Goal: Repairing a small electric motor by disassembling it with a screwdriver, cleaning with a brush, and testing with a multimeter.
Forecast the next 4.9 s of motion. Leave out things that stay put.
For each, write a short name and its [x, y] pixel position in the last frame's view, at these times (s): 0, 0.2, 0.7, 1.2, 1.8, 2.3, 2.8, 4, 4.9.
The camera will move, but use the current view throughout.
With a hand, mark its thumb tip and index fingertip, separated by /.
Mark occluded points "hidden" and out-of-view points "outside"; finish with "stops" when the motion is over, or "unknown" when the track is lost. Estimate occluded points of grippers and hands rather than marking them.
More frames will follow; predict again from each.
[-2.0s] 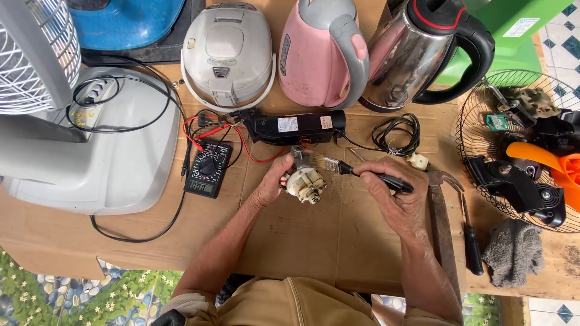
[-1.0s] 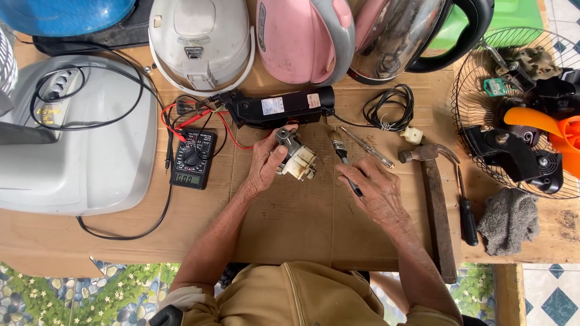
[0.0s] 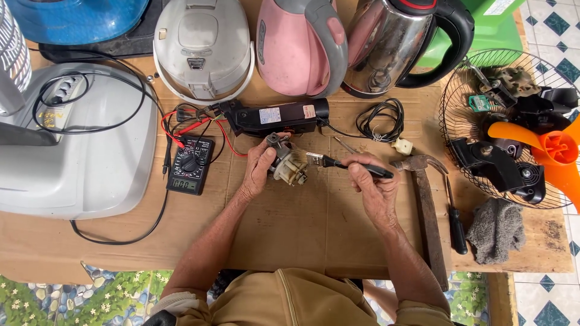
black-handled paintbrush: [344, 165] [337, 171] [351, 156] [341, 159] [332, 152] [327, 154] [326, 141] [311, 142] [320, 134]
left hand: [274, 148]/[290, 134] [277, 150]/[291, 136] [277, 152]/[291, 139] [277, 149]/[290, 136] [271, 145]/[288, 137] [269, 146]/[290, 139] [265, 146]/[286, 139] [257, 142]/[279, 131] [261, 137]/[282, 130]
right hand: [351, 165]/[346, 162] [342, 167]/[341, 166] [351, 152]/[346, 154] [341, 157]/[337, 158] [322, 159]/[319, 156] [315, 159]/[314, 153] [317, 145]/[317, 137] [304, 148]/[303, 142] [311, 134]/[311, 132]

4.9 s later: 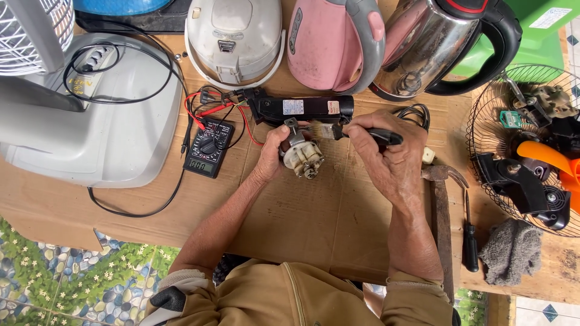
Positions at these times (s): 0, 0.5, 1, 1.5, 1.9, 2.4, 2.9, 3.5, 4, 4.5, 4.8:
small motor housing with cream plastic gearbox: [301, 154] [307, 111] [303, 110] [302, 111] [301, 113] [289, 97] [288, 95] [295, 87] [295, 89] [297, 94] [299, 95]
black-handled paintbrush: [355, 133] [373, 118] [370, 132] [370, 126] [375, 135] [367, 138] [353, 135] [350, 133] [365, 127] [374, 117] [385, 110]
left hand: [289, 129]/[310, 124] [306, 64]/[300, 81] [296, 69]/[290, 82] [299, 72]/[293, 83] [305, 72]/[297, 88] [284, 62]/[292, 79] [274, 64]/[300, 71] [260, 62]/[270, 76] [261, 65]/[273, 79] [265, 61]/[275, 78] [268, 60]/[277, 78]
right hand: [346, 131]/[345, 129] [383, 103]/[377, 104] [355, 129]/[354, 129] [359, 130]/[357, 126] [360, 148]/[357, 144] [357, 129]/[356, 132] [343, 133]/[342, 135] [342, 130]/[340, 129] [361, 121]/[358, 125] [372, 111]/[368, 113] [388, 101]/[383, 103]

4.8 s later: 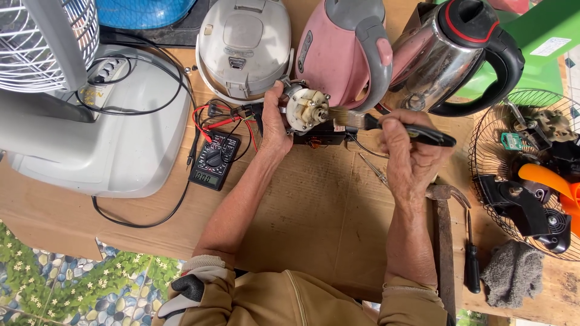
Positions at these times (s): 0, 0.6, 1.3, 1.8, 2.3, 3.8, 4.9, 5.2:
black-handled paintbrush: [388, 126] [383, 125] [385, 138] [365, 149] [335, 158] [360, 143] [378, 146] [376, 144]
left hand: [277, 74]/[283, 91] [282, 78]/[285, 95] [283, 74]/[295, 88] [274, 80]/[284, 94] [275, 82]/[286, 88] [261, 74]/[275, 88] [290, 71]/[298, 89] [290, 75]/[307, 88]
right hand: [391, 117]/[386, 119] [395, 116]/[389, 119] [387, 124]/[382, 127] [354, 145]/[351, 143] [330, 152]/[331, 150] [351, 140]/[351, 137] [369, 142]/[367, 142] [361, 144]/[361, 145]

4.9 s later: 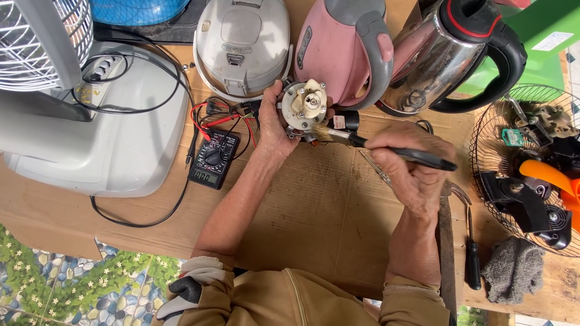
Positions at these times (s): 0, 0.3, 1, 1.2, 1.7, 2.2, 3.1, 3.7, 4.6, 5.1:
small motor housing with cream plastic gearbox: [304, 106] [305, 109] [304, 108] [306, 108] [303, 108] [312, 112] [311, 121] [309, 124] [305, 140] [311, 152]
black-handled paintbrush: [378, 146] [376, 144] [373, 141] [375, 138] [369, 140] [374, 146] [374, 146] [414, 125] [392, 130] [415, 121]
left hand: [288, 70]/[296, 89] [288, 75]/[306, 87] [286, 78]/[309, 87] [286, 80]/[312, 86] [282, 82]/[312, 85] [294, 85]/[313, 90] [304, 88]/[330, 100] [303, 91]/[315, 102] [302, 109]/[314, 116] [314, 117]/[324, 132]
right hand: [368, 142]/[367, 142] [360, 145]/[360, 146] [360, 142]/[359, 140] [368, 137]/[370, 139] [356, 143]/[355, 145] [365, 145]/[365, 145] [370, 139]/[373, 137] [416, 117]/[409, 117] [399, 121]/[398, 115] [420, 112]/[416, 110]

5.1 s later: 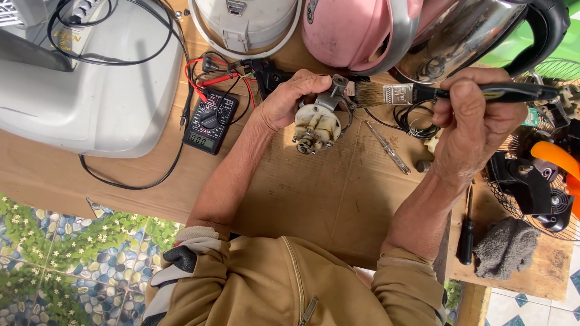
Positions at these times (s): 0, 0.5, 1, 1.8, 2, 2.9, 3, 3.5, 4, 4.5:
small motor housing with cream plastic gearbox: [319, 121] [328, 127] [325, 132] [332, 130] [331, 128] [341, 110] [335, 106] [335, 85] [335, 76] [331, 63]
black-handled paintbrush: [449, 93] [424, 92] [431, 96] [443, 103] [428, 100] [384, 114] [369, 127] [379, 135] [384, 115] [379, 147]
left hand: [326, 81]/[336, 99] [340, 87]/[314, 107] [320, 99]/[323, 107] [339, 82]/[337, 112] [336, 79]/[341, 96] [337, 68]/[339, 93] [326, 65]/[336, 81] [315, 54]/[317, 63] [305, 51]/[307, 54] [294, 45]/[301, 53]
right hand: [457, 82]/[452, 79] [433, 78]/[428, 76] [444, 96]/[443, 88] [440, 89]/[433, 90] [417, 91]/[417, 93] [371, 106]/[373, 106] [352, 123]/[351, 120] [357, 145]/[353, 134] [356, 130]/[358, 115] [366, 160]/[363, 149]

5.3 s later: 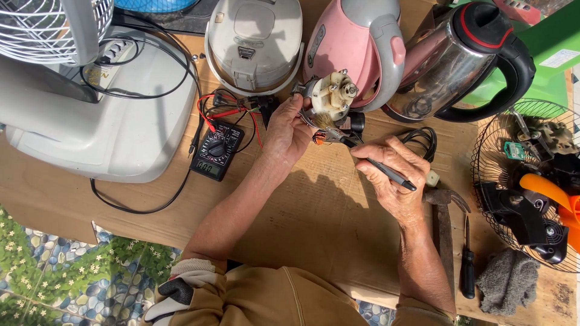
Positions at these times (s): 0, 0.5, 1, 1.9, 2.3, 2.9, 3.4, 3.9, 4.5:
small motor housing with cream plastic gearbox: [328, 100] [322, 107] [304, 113] [303, 123] [301, 130] [310, 145] [309, 139] [315, 141] [319, 150]
black-handled paintbrush: [364, 154] [338, 152] [367, 156] [379, 140] [385, 145] [393, 138] [472, 204] [454, 195] [457, 192]
left hand: [293, 92]/[295, 96] [290, 106]/[290, 107] [275, 111]/[275, 115] [276, 118]/[279, 122] [277, 121]/[280, 121] [287, 125]/[288, 122] [282, 125]/[283, 124] [290, 128]/[293, 125] [305, 130]/[304, 126]
right hand: [358, 163]/[355, 153] [331, 157]/[330, 151] [362, 159]/[357, 153] [383, 139]/[381, 139] [389, 140]/[385, 140] [401, 133]/[394, 133] [460, 203]/[468, 195] [461, 223]/[450, 193] [389, 183]/[401, 182]

